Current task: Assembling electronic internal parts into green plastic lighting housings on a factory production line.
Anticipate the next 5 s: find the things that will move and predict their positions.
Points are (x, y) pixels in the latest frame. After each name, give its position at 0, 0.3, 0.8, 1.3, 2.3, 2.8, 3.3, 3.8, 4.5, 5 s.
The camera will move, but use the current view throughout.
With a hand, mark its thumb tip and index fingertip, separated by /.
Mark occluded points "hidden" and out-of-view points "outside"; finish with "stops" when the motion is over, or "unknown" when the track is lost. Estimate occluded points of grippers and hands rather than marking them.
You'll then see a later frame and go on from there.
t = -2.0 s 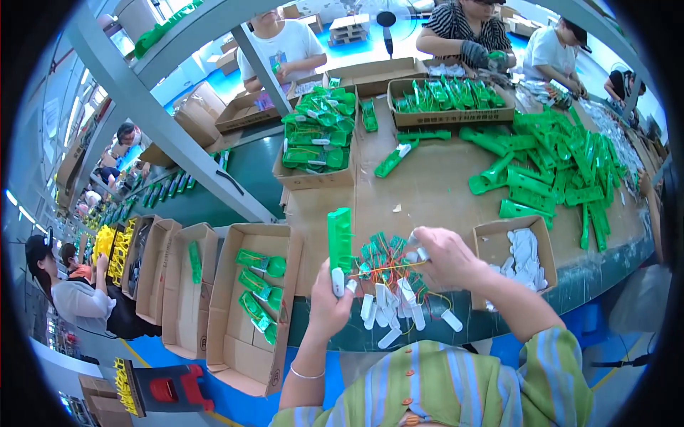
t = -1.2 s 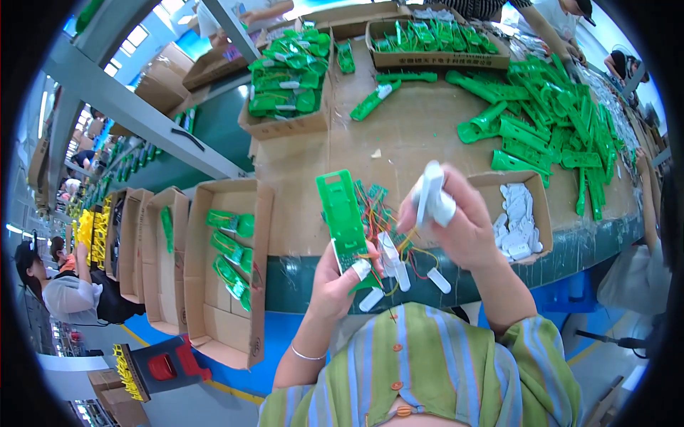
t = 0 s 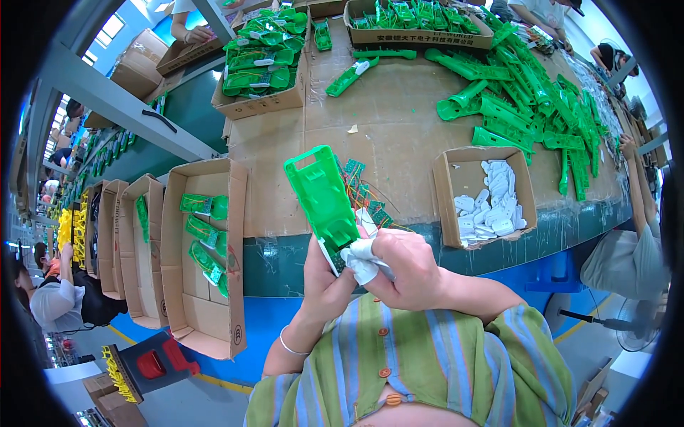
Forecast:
green plastic housing: (324, 203) (327, 204) (313, 194) (345, 197) (357, 240) (256, 227) (194, 282) stops
wired circuit board with white tab: (358, 256) (354, 258) (373, 195) (365, 181) (360, 237) (260, 235) hidden hidden hidden hidden
green plastic housing: (462, 100) (462, 100) (462, 100) (462, 100) (462, 100) (462, 100) (428, 125) (400, 143) (337, 168) (335, 203)
white plastic slide switch: hidden hidden hidden hidden hidden hidden hidden (484, 184) (430, 183) (354, 216)
left hand: (360, 261)/(339, 215) (361, 258)/(344, 225) (342, 242)/(323, 208) (346, 247)/(332, 198) (362, 289)/(365, 239) (275, 258)/(259, 228) (232, 238)/(222, 220) (394, 171)/(376, 153) (349, 206)/(341, 181) (357, 233)/(340, 201)
right hand: (359, 267)/(359, 252) (355, 273)/(358, 259) (400, 168)/(401, 147) (384, 190)/(377, 171) (381, 185)/(370, 169) (399, 155)/(385, 129) (427, 134)/(415, 129) (493, 183)/(486, 179) (438, 187)/(442, 172) (362, 228)/(363, 217)

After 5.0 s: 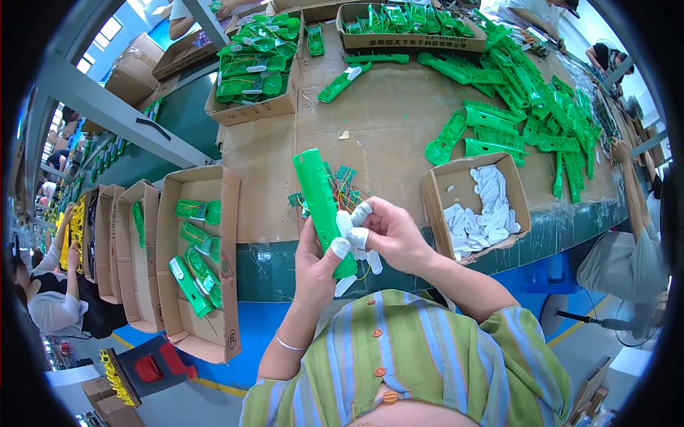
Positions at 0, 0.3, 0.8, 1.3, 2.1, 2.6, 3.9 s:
green plastic housing: (323, 211) (325, 216) (251, 233) (231, 219) (233, 234) (273, 207) (289, 204)
white plastic slide switch: (344, 223) (344, 233) (267, 241) (252, 232) (273, 249) (276, 232) (290, 246)
wired circuit board with white tab: hidden hidden hidden (308, 201) (303, 215) (291, 234) (327, 256)
left hand: (346, 240)/(330, 207) (347, 250)/(315, 207) (280, 248)/(281, 221) (253, 239)/(266, 207) (275, 257)/(265, 217) (271, 241)/(287, 213) (314, 247)/(310, 225)
right hand: (352, 234)/(353, 224) (350, 241)/(353, 231) (368, 159)/(367, 154) (319, 190)/(311, 180) (321, 201)/(312, 195) (310, 229)/(297, 223) (334, 243)/(327, 225)

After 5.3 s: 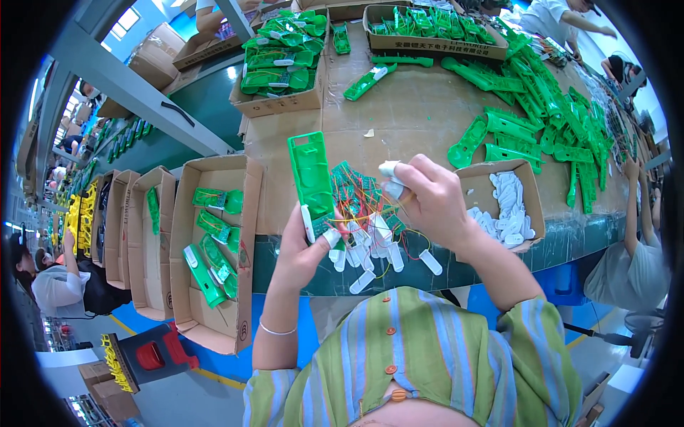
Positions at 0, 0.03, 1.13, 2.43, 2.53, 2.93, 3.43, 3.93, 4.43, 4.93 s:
green plastic housing: (313, 184) (314, 183) (360, 228) (280, 190) (227, 187) (223, 174) stops
white plastic slide switch: (308, 223) (310, 224) (347, 259) (272, 209) hidden hidden hidden hidden hidden hidden
wired circuit board with white tab: (363, 211) (364, 210) (368, 221) (283, 195) hidden hidden hidden hidden hidden hidden
green plastic housing: (468, 142) (468, 142) (468, 142) (470, 155) (470, 155) (458, 117) (342, 204) (362, 199) (366, 213) (347, 210)
white plastic slide switch: hidden hidden hidden hidden hidden hidden hidden (485, 183) (409, 220) (373, 236)
left hand: (339, 235)/(328, 196) (342, 236)/(333, 199) (366, 270)/(357, 219) (301, 215)/(284, 190) (246, 199)/(220, 187) (307, 199)/(308, 180) (348, 224)/(361, 202) (373, 239)/(344, 199) (383, 251)/(361, 212) (367, 243)/(357, 208)
right hand: (400, 183)/(395, 171) (395, 192)/(392, 179) (396, 190)/(380, 161) (442, 153)/(436, 131) (467, 149)/(462, 128) (453, 130)/(446, 117) (498, 183)/(495, 173) (495, 190)/(488, 184) (416, 232)/(410, 212) (394, 243)/(385, 225)

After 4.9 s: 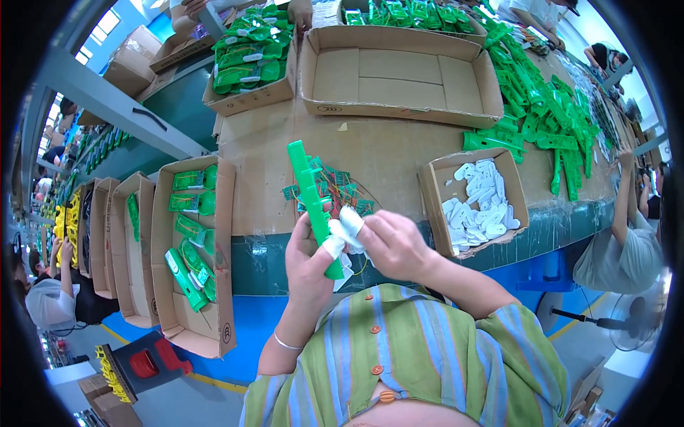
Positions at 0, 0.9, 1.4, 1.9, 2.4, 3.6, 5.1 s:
green plastic housing: (314, 208) (324, 218) (277, 211) (275, 208) (251, 193) (290, 181) (254, 160)
white plastic slide switch: (343, 233) (341, 242) (292, 223) (292, 223) (287, 220) (284, 216) (252, 185)
wired circuit board with white tab: hidden hidden (343, 179) (360, 175) (328, 185) (300, 222) (302, 187)
left hand: (337, 241)/(326, 205) (348, 255)/(317, 208) (295, 231)/(290, 204) (297, 226)/(289, 199) (293, 224)/(287, 174) (281, 226)/(300, 202) (280, 183)/(280, 166)
right hand: (366, 238)/(354, 222) (346, 239)/(350, 234) (361, 182)/(357, 177) (381, 165)/(374, 161) (348, 173)/(350, 163) (325, 233)/(315, 216) (358, 216)/(338, 199)

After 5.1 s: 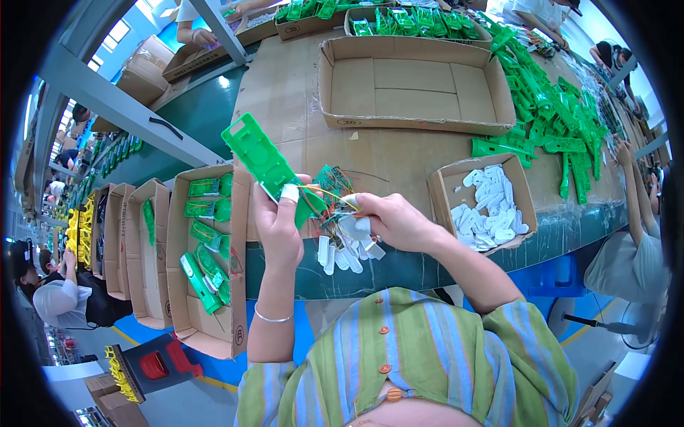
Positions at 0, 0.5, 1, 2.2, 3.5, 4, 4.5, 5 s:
green plastic housing: (270, 169) (292, 182) (289, 159) (296, 179) (287, 174) (313, 176) (307, 183) (317, 193)
white plastic slide switch: (267, 192) (282, 196) (270, 174) (281, 188) (278, 204) (312, 224) (315, 233) (318, 239)
wired circuit board with white tab: (315, 194) (312, 203) (309, 183) (328, 199) (324, 206) (348, 220) (343, 233) (343, 225)
wired circuit board with white tab: hidden (412, 233) (394, 167) stops
left hand: (294, 190)/(294, 174) (298, 193)/(301, 183) (286, 178)/(301, 154) (288, 187)/(303, 170) (308, 216)/(303, 179) (344, 231)/(328, 195) (345, 238)/(326, 204) (340, 242)/(320, 206)
right hand: (369, 223)/(350, 206) (393, 198)/(369, 172) (341, 236)/(322, 208) (376, 183)/(376, 177) (382, 233)/(364, 228) (352, 234)/(365, 208) (347, 245)/(350, 220) (357, 235)/(348, 214)

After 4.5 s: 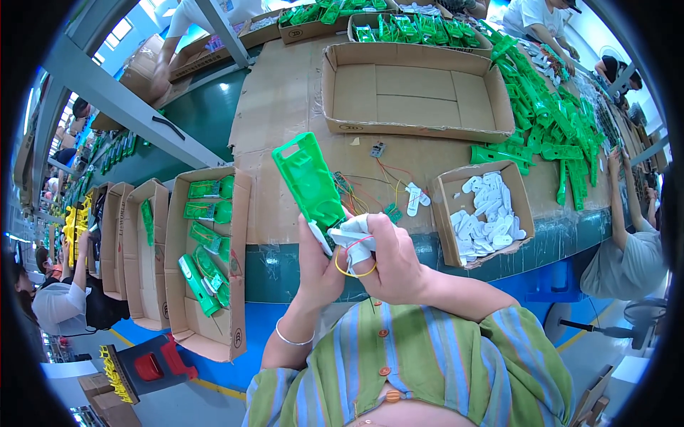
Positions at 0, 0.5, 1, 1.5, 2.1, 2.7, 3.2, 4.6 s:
green plastic housing: (311, 187) (320, 197) (364, 242) (365, 245) (208, 222) stops
white plastic slide switch: (320, 237) (321, 242) (344, 267) (346, 274) hidden hidden hidden hidden
wired circuit board with white tab: (347, 237) (347, 229) (365, 238) (365, 247) hidden hidden hidden hidden
large empty cardboard tray: (416, 92) (416, 92) (416, 92) (416, 92) (416, 92) (416, 92) (428, 75) (576, 95)
left hand: (349, 242)/(331, 208) (342, 246)/(324, 210) (365, 284)/(358, 231) (367, 290)/(363, 236) (212, 215)/(185, 205) (347, 155)/(343, 129) (341, 138)/(328, 96) (503, 104)/(509, 84)
right hand: (351, 249)/(355, 225) (360, 239)/(353, 219) (375, 198)/(367, 169) (378, 213)/(366, 188) (489, 180)/(485, 174) (488, 137)/(484, 126) (514, 125)/(511, 121) (582, 146)/(581, 137)

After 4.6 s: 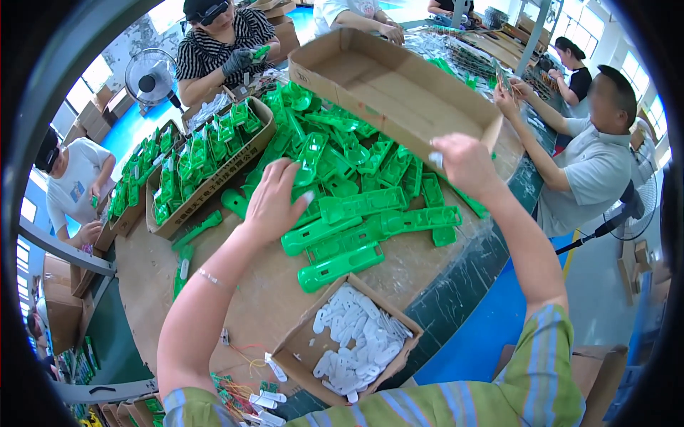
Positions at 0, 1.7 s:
large empty cardboard tray: (395, 94) (320, 126)
left hand: (305, 197)/(298, 166) (233, 389)/(230, 356)
right hand: (441, 155)/(434, 143) (345, 321)/(330, 315)

